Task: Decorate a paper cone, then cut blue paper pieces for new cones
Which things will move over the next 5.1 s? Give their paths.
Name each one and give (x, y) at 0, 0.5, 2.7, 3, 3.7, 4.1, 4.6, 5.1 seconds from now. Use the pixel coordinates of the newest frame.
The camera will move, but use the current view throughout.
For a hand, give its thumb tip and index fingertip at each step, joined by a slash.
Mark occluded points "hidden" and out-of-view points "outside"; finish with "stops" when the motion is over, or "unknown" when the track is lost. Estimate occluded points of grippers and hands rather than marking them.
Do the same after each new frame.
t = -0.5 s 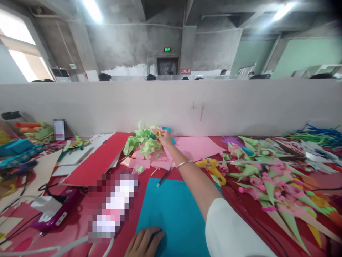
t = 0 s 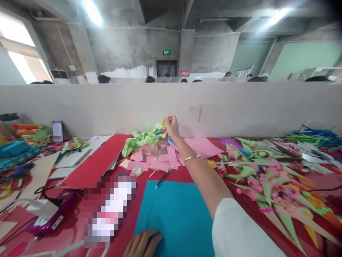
large blue paper sheet: (174, 218) (174, 218) (174, 218) (174, 218) (174, 218) (174, 218) (174, 218) (181, 222)
scissors with yellow and red handles: (164, 127) (164, 131) (179, 128) (186, 126) (181, 171) (196, 208) (236, 235) outside
blue paper offcut: (169, 138) (169, 138) hidden (181, 147) stops
right hand: (168, 120)/(166, 118) (170, 125)/(166, 125) (194, 116)/(194, 121) (206, 117)/(205, 123) (211, 183)/(201, 182) (194, 221)/outside (257, 243)/(212, 232) outside/(242, 255)

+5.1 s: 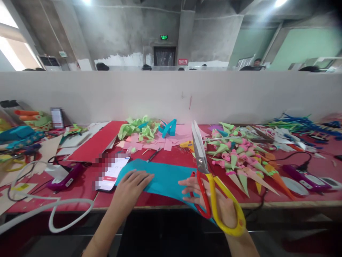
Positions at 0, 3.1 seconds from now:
large blue paper sheet: (163, 180) (157, 169)
left hand: (144, 184)/(156, 177) (141, 169)/(141, 164)

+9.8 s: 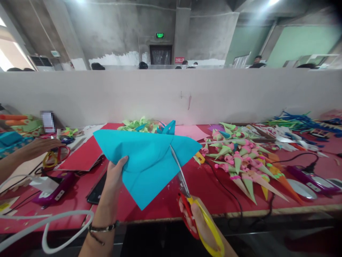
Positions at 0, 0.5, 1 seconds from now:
large blue paper sheet: (147, 161) (149, 162) (152, 167)
scissors with yellow and red handles: (190, 201) (192, 199) (194, 196)
left hand: (127, 155)/(123, 147) (130, 157)/(123, 149) (134, 167)/(131, 159)

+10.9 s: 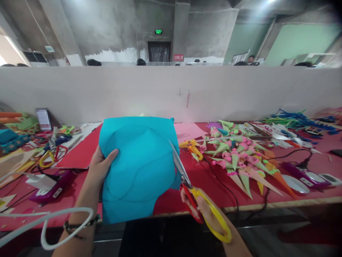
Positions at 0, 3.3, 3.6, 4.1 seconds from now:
large blue paper sheet: (139, 166) (133, 187) (133, 183) (147, 169)
left hand: (117, 148)/(111, 137) (127, 160)/(131, 148) (130, 154)/(133, 140) (153, 207)/(159, 208)
right hand: (194, 194)/(184, 200) (192, 202)/(186, 203) (190, 193)/(189, 204) (188, 186)/(184, 198)

